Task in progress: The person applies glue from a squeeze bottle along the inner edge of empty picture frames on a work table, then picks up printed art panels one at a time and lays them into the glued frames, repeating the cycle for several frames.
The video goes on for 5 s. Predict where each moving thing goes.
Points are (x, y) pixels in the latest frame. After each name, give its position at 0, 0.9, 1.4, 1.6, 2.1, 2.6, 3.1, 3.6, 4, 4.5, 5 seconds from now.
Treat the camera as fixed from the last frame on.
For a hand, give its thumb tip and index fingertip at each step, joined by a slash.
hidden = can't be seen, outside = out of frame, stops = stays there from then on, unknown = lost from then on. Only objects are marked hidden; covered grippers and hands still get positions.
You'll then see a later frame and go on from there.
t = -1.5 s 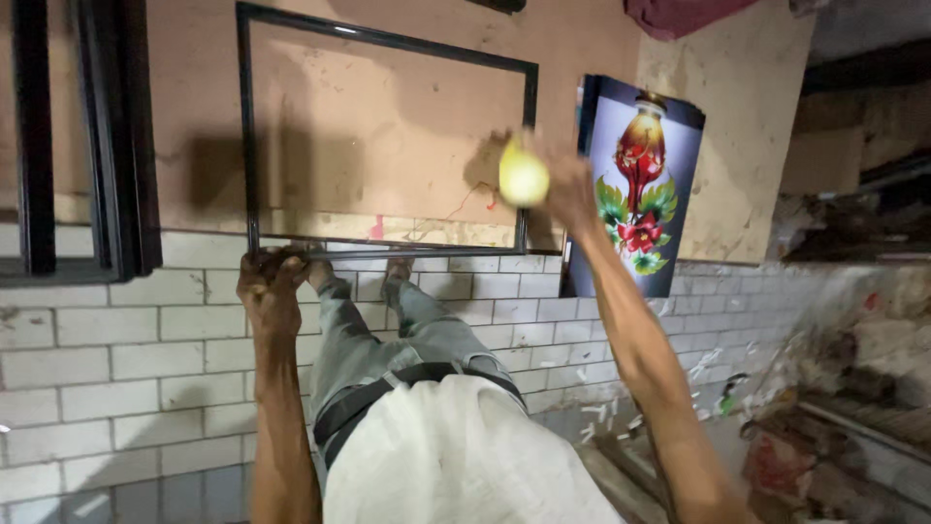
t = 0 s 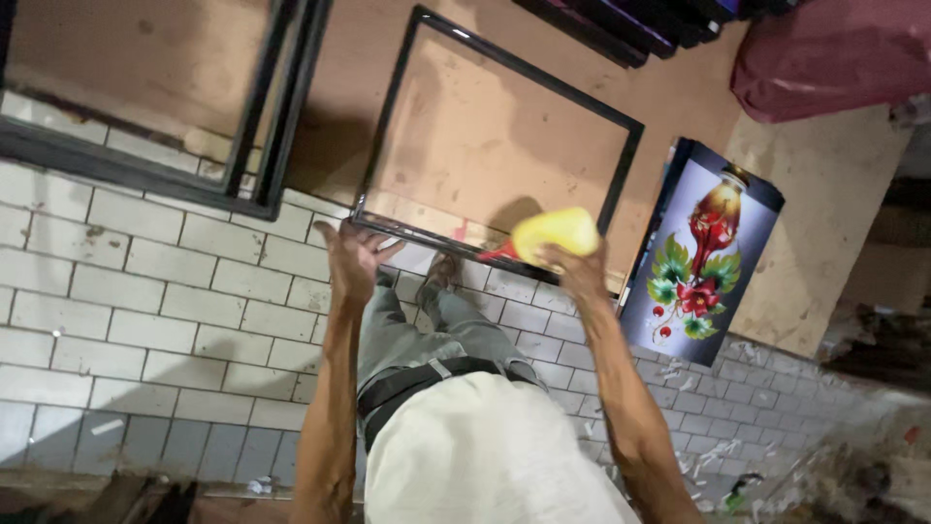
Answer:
yellow glue bottle with red nozzle: (553, 236) (689, 110) stops
red vase and flower art panel: (703, 258) (703, 258) (703, 258) (703, 258) (707, 270) (724, 274) (740, 287) (608, 253) (502, 179) (499, 172) (508, 167)
left hand: (316, 226)/(362, 209) (298, 278)/(311, 280) (537, 305)/(544, 284) (596, 343)/(625, 317) (575, 348)/(625, 325) (576, 352)/(635, 332) (703, 303)/(748, 266) (486, 224)/(487, 178) (371, 198)/(352, 147) (376, 185)/(352, 139) (384, 188)/(365, 139)
right hand: (539, 248)/(549, 226) (689, 92)/(684, 71) (707, 304)/(714, 303) (670, 367)/(682, 374) (675, 362)/(673, 359) (684, 375)/(679, 368) (714, 383)/(710, 363) (660, 307)/(672, 288) (590, 210)/(615, 188) (577, 195)/(615, 174) (563, 285)/(576, 276)

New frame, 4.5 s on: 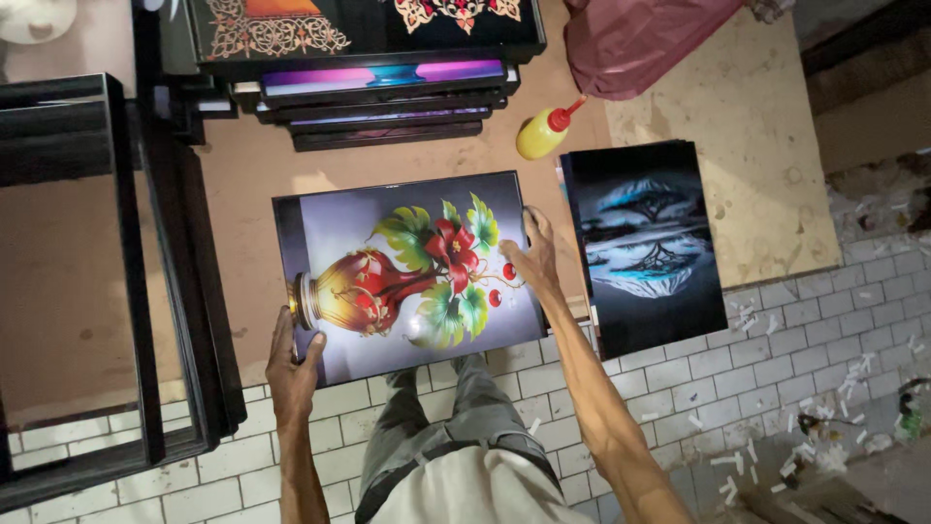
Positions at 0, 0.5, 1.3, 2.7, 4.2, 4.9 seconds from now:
yellow glue bottle with red nozzle: (543, 132) (543, 132) (543, 132) (543, 132) (829, 199) (776, 244)
black rectangular picture frame: (409, 275) (417, 267) (423, 271) outside hidden hidden
red vase and flower art panel: (409, 277) (417, 267) (424, 271) outside (382, 0) (382, 0)
black rectangular picture frame: (44, 284) (44, 284) (44, 284) (44, 284) (90, 214) (417, 252)
left hand: (322, 337)/(287, 311) (330, 335)/(294, 307) (293, 352)/(288, 330) (456, 68)/(449, 71) outside/(129, 516) (379, 372)/(371, 356)
right hand: (502, 244)/(527, 209) (542, 322)/(551, 307) (570, 333)/(568, 313) outside (837, 209)/(848, 188) (747, 253)/(761, 212)

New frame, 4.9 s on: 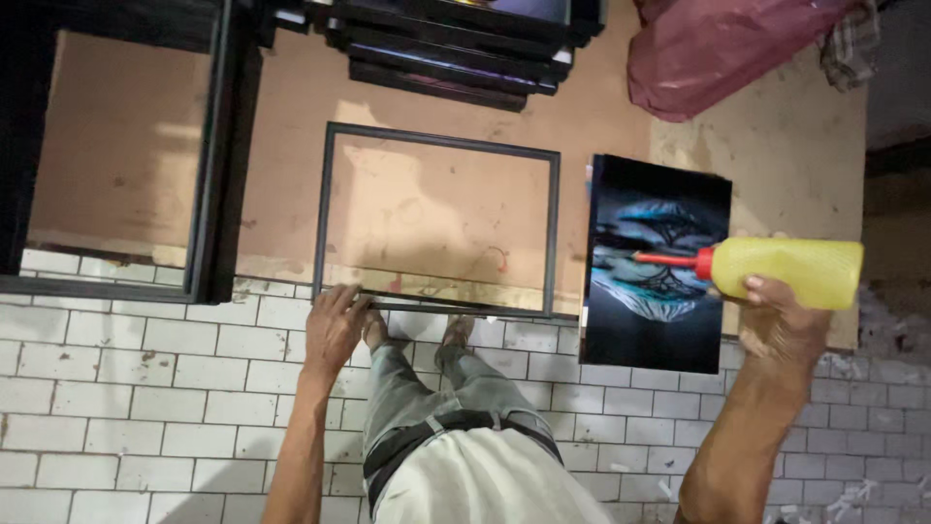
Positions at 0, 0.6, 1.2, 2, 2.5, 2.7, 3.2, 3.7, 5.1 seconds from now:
yellow glue bottle with red nozzle: (778, 271) (392, 243) (350, 253) (353, 228) (369, 154) (374, 124) (351, 128) (488, 144) (526, 331)
left hand: (368, 314)/(365, 295) (376, 300)/(346, 286) (381, 306)/(354, 290) (380, 310)/(360, 295) (381, 315)/(364, 303) (381, 315)/(366, 305) (381, 316)/(376, 307) (365, 318)/(362, 309) (355, 320)/(345, 309)
right hand: (750, 283)/(774, 247) (421, 256)/(425, 223) (380, 267)/(383, 237) (384, 247)/(385, 216) (401, 174)/(403, 149) (405, 144)/(407, 122) (378, 143)/(384, 110) (490, 154)/(507, 130) (531, 340)/(534, 312)

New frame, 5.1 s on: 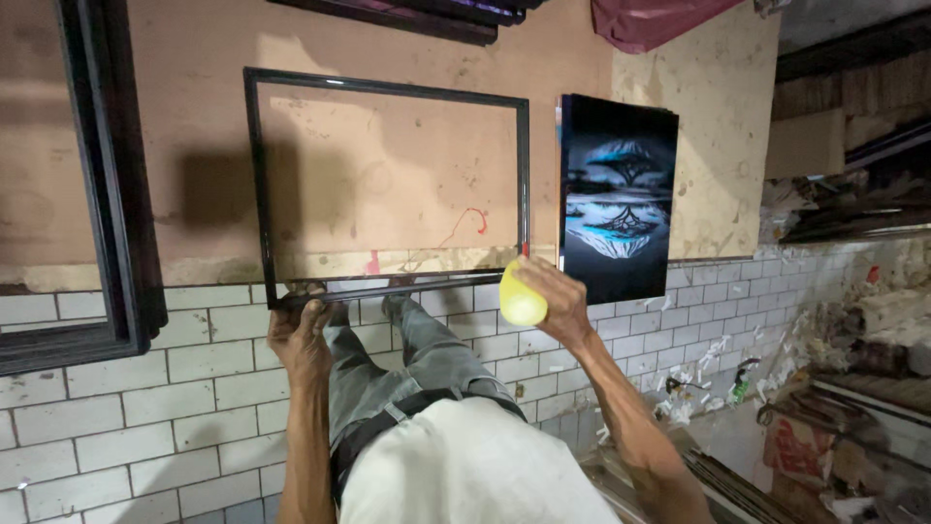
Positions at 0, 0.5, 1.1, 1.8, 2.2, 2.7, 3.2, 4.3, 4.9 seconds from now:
yellow glue bottle with red nozzle: (522, 294) (518, 187) (535, 309) (396, 234) (316, 230) (551, 247) (582, 99) (579, 50) (579, 50)
black rectangular picture frame: (393, 186) (393, 182) (390, 182) (382, 181) (378, 174) (392, 174) (399, 190) stops
black and blue art panel: (618, 199) (618, 199) (618, 199) (618, 199) (618, 199) (618, 199) (618, 199) (618, 199) (601, 206)
left hand: (317, 300)/(301, 290) (317, 302)/(301, 291) (324, 302)/(307, 291) (305, 290)/(318, 275) (265, 306)/(315, 271) (326, 300)/(314, 292) (281, 322)/(283, 311) (534, 313)/(549, 303) (533, 311)/(547, 287)
right hand: (515, 296)/(518, 269) (512, 196)/(514, 166) (529, 309)/(529, 284) (400, 260)/(391, 234) (319, 254)/(317, 239) (538, 263)/(541, 238) (603, 85)/(581, 71) (646, 309)/(668, 292) (617, 308)/(622, 296)

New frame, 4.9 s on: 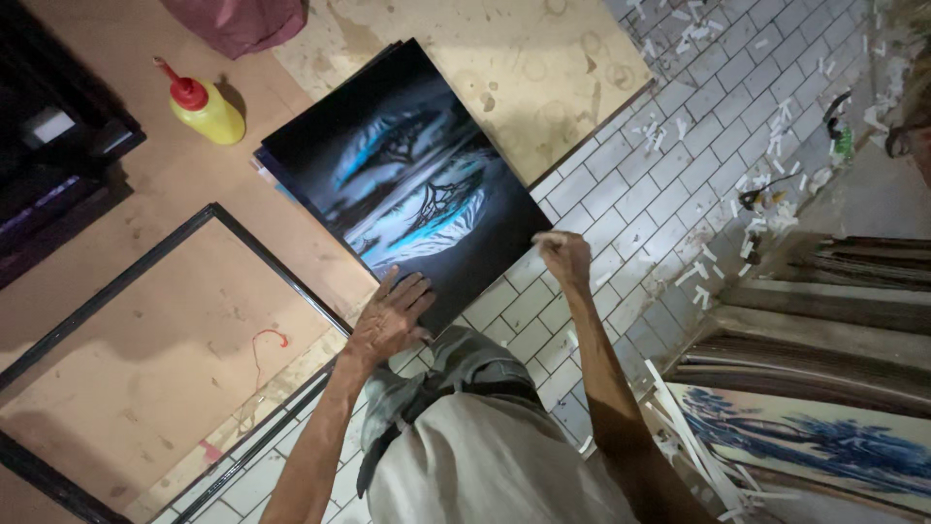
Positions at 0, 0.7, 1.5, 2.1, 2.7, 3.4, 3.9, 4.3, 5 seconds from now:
black rectangular picture frame: (153, 381) (153, 381) (153, 381) (153, 381) (153, 381) (179, 370) (190, 349) (184, 361) outside
black and blue art panel: (407, 189) (430, 192) (515, 207) (275, 341) (184, 368) (198, 357) (206, 337) (205, 346) outside
left hand: (433, 330)/(433, 295) (489, 333)/(486, 276) (423, 209)/(393, 181) (172, 462)/(138, 447) (117, 474)/(82, 463) (142, 460)/(95, 468) (177, 477)/(155, 477) (153, 520)/(139, 483) outside
right hand: (533, 247)/(534, 228) (544, 227)/(542, 228) (602, 254)/(598, 244) (432, 256)/(434, 225) (304, 274)/(305, 234) (358, 286)/(355, 253) (386, 302)/(389, 286) (413, 304)/(407, 281) outside

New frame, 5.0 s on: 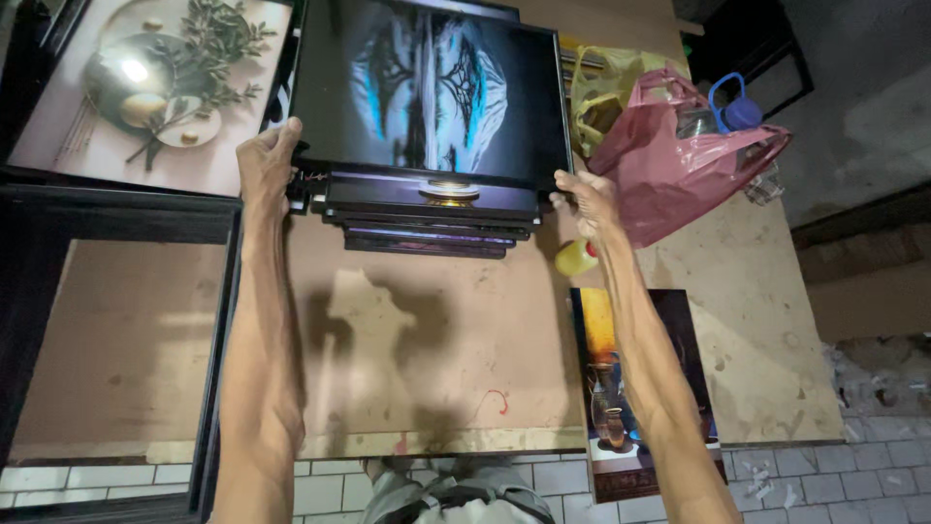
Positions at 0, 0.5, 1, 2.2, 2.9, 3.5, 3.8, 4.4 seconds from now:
yellow glue bottle with red nozzle: (576, 258) (576, 258) (576, 258) (579, 252) (462, 391) (401, 422) (400, 429) (406, 356)
black and blue art panel: (429, 87) (527, 132) stops
black rectangular picture frame: (95, 349) (82, 341) (88, 337) (410, 361) (453, 349) (457, 358) stops
left hand: (301, 98)/(307, 121) (251, 365)/(208, 355) (194, 424)/(197, 420) (365, 479)/(351, 455) (367, 457)/(329, 436) (389, 467)/(349, 441) (391, 470)/(351, 441) (392, 479)/(357, 451)
right hand: (556, 170)/(557, 171) (594, 306)/(589, 300) (574, 376)/(572, 365) (593, 233)/(570, 227) (463, 399)/(461, 363) (401, 432)/(400, 398) (398, 443)/(399, 407) (405, 369)/(408, 350)

